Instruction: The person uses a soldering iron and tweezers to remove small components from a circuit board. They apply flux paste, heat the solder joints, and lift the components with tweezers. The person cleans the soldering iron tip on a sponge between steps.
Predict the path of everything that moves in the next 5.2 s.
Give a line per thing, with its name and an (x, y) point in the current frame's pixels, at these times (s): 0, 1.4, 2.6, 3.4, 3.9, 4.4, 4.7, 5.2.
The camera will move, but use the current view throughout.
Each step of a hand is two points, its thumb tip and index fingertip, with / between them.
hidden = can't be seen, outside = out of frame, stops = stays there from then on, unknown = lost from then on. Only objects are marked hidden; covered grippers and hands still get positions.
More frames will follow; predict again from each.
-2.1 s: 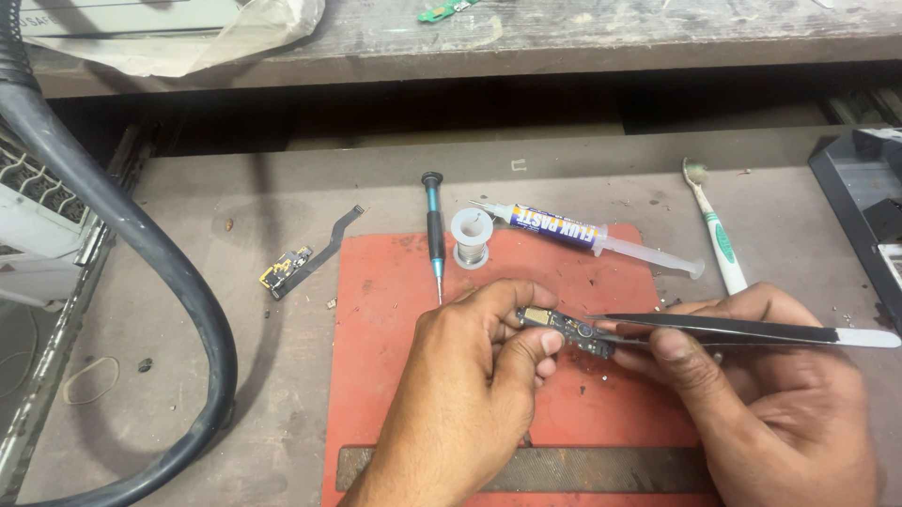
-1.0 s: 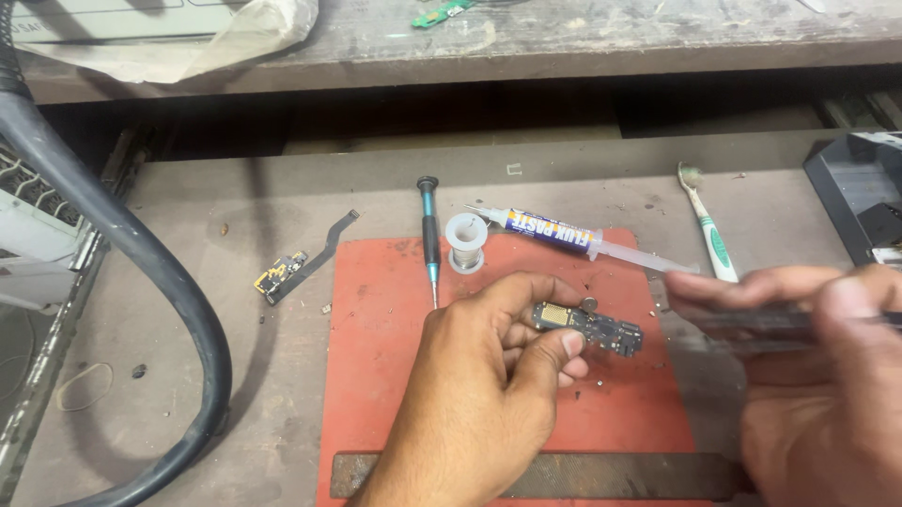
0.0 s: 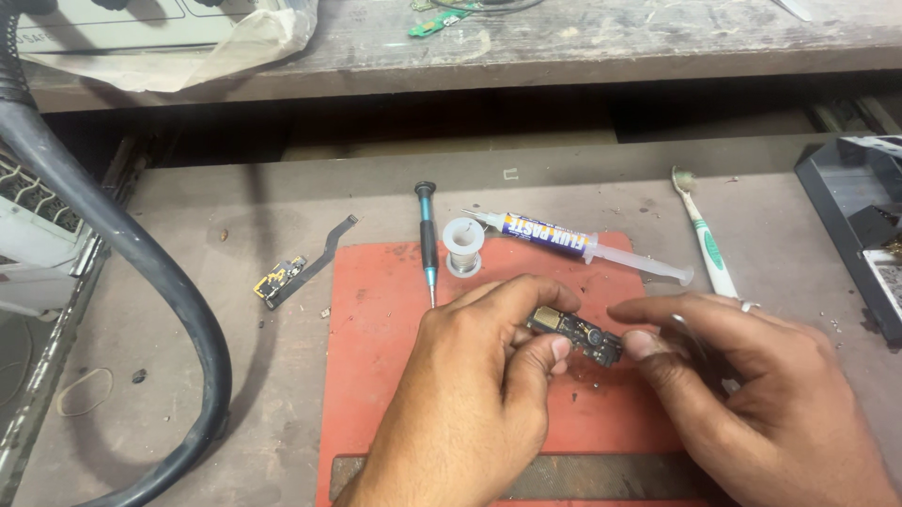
narrow circuit board with gold pad: (576, 334) (537, 328) (536, 324) (535, 326) (537, 327) hidden hidden hidden
black tweezers: (702, 352) (607, 307) (580, 381) (598, 372) (666, 350) (584, 315) (573, 303) (585, 277)
small round metal component: (595, 339) (522, 338) (519, 330) hidden hidden hidden hidden hidden
left hand: (548, 341)/(571, 314) (514, 363)/(517, 303) (498, 340)/(508, 291) (492, 341)/(505, 294) (494, 336)/(507, 293) (583, 327)/(594, 283) (589, 336)/(597, 281) (615, 294)/(628, 268)
right hand: (643, 353)/(629, 319) (581, 322)/(588, 285) (592, 390)/(554, 346) (590, 384)/(576, 351) (641, 364)/(633, 329) (586, 337)/(594, 284) (611, 332)/(612, 278) (699, 301)/(712, 264)

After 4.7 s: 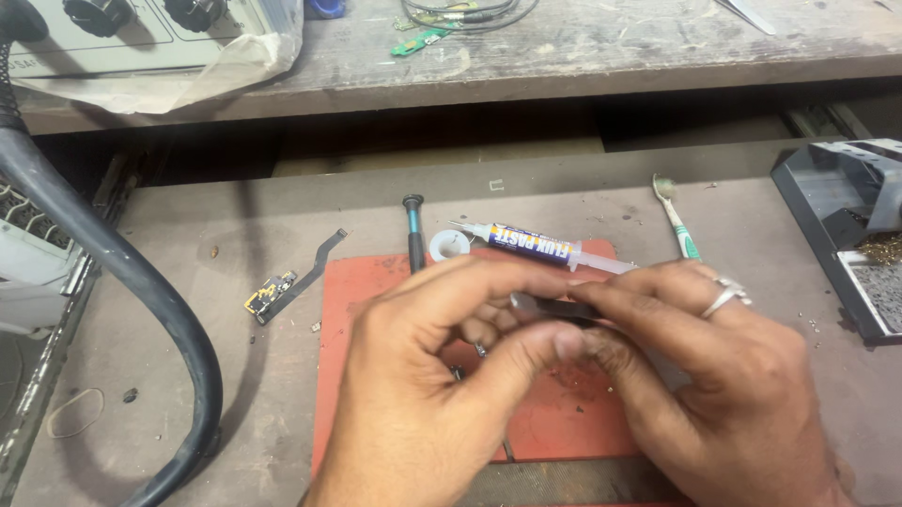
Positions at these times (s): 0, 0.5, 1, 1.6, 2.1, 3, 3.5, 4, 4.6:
black tweezers: (552, 308) (562, 284) outside outside outside outside outside outside outside
blue-handled soldering iron: (891, 208) (891, 208) (891, 208) outside outside outside outside outside outside
left hand: (567, 341)/(573, 287) (591, 299)/(604, 274) outside outside outside outside outside outside outside
right hand: (591, 336)/(591, 283) (676, 303)/(687, 267) outside outside outside unknown

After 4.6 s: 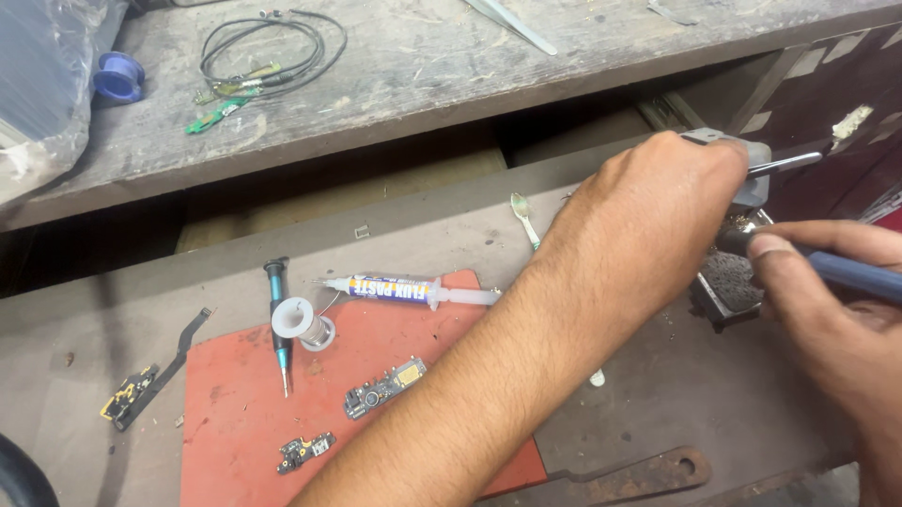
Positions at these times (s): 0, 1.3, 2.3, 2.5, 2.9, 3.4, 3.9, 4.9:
black tweezers: (768, 166) (763, 161) (277, 399) (280, 416) (297, 439) (310, 457) (351, 448) (369, 444)
blue-handled soldering iron: (839, 270) (841, 271) (569, 407) (568, 411) (567, 414) (568, 416) (568, 417) (538, 447)
left hand: (695, 202)/(703, 191) (687, 192)/(718, 177) (299, 419)/(294, 394) (301, 423)/(295, 401) (315, 443)/(302, 423) (325, 459)/(311, 444) outside (377, 490)/(366, 478)
right hand: (765, 240)/(762, 230) (859, 298)/(833, 300) (503, 411)/(509, 380) (502, 417)/(506, 390) (500, 426)/(502, 397) (499, 428)/(500, 399) (496, 427)/(498, 399) (475, 448)/(478, 406)

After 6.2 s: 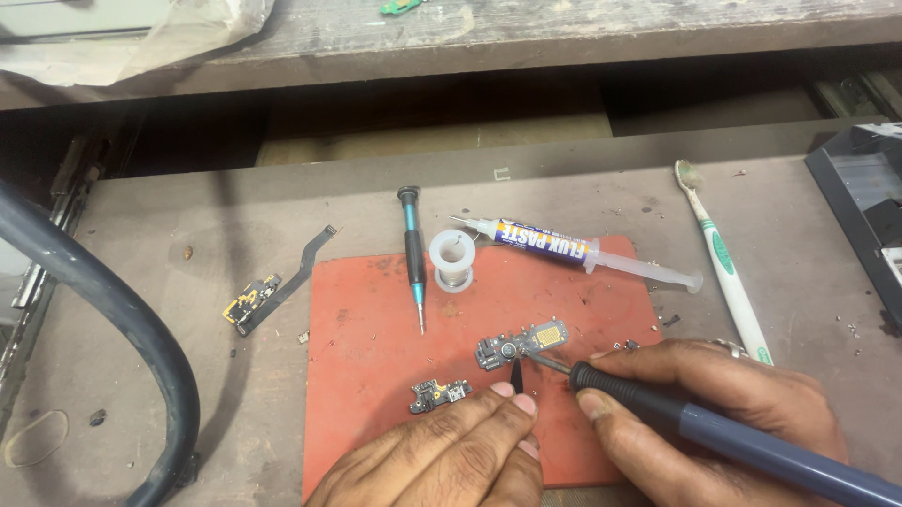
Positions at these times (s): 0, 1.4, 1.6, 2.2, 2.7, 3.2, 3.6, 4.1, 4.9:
left hand: (524, 421)/(516, 423) (522, 425)/(503, 457) (523, 427)/(504, 457) (523, 424)/(503, 450) (522, 428)/(506, 452) (520, 427)/(504, 450) (518, 422)/(500, 453) (518, 424)/(499, 453) (517, 419)/(495, 458)

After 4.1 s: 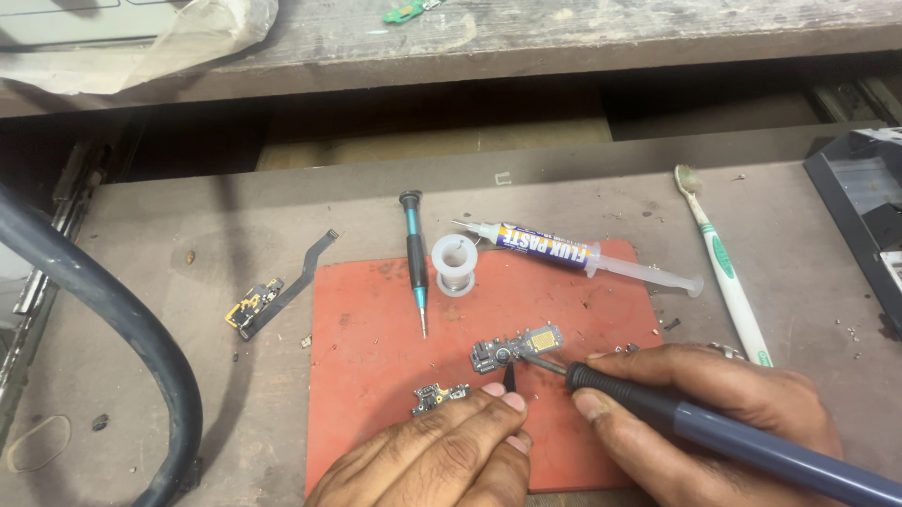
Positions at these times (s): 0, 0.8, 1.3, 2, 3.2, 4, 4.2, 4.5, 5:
black tweezers: (509, 382) (507, 382) (509, 381) (508, 381) (505, 383) (435, 416) (432, 409) (434, 414) (598, 348)
blue-handled soldering iron: (681, 418) (678, 417) (680, 419) (680, 418) (683, 415) (684, 419) (682, 416) (695, 414) (793, 396)
small round metal component: (503, 355) (503, 355) (503, 355) (503, 355) (499, 363) (497, 366) (497, 367) (500, 366) (555, 351)
left hand: (519, 426)/(501, 456) (518, 421)/(496, 460) (519, 423)/(497, 456) (519, 417)/(488, 465) (505, 454)/(490, 466) (464, 404)/(440, 391) (459, 399)/(439, 391) (464, 400)/(442, 390) (617, 349)/(614, 317)
right hand: (599, 411)/(606, 368) (596, 411)/(604, 369) (597, 412)/(605, 369) (599, 411)/(606, 369) (600, 408)/(608, 365) (597, 410)/(607, 369) (599, 409)/(608, 367) (609, 397)/(615, 357) (696, 372)/(706, 343)

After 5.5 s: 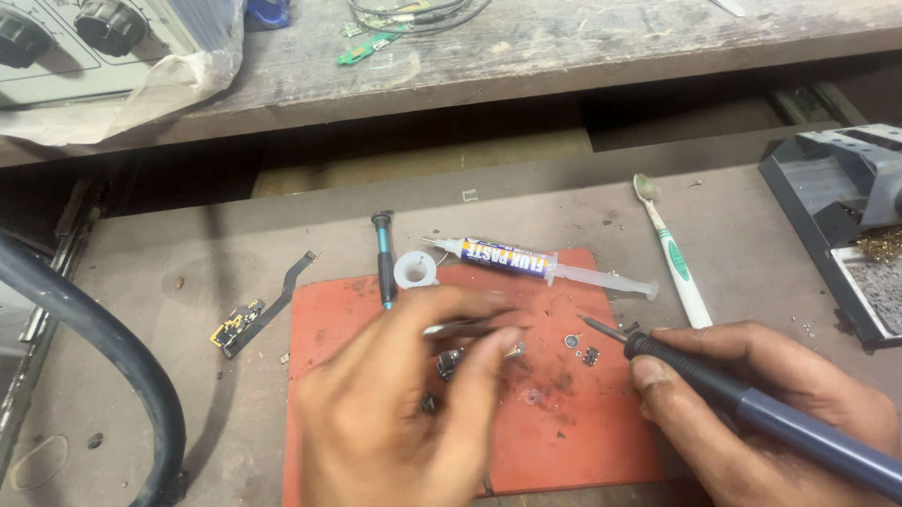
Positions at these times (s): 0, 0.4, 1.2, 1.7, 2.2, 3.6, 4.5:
black tweezers: (465, 327) (362, 366) (372, 394) stops
blue-handled soldering iron: (744, 403) (672, 414) (632, 425) (634, 422) (637, 425) (628, 410) (642, 407)
left hand: (494, 331)/(484, 303) (390, 366)/(376, 344) (404, 386)/(391, 371) stops
right hand: (651, 376)/(665, 350) (589, 396)/(603, 364) (551, 412)/(564, 375) (556, 409)/(567, 373) (558, 413)/(562, 377) (555, 405)/(562, 367) (561, 392)/(571, 361)

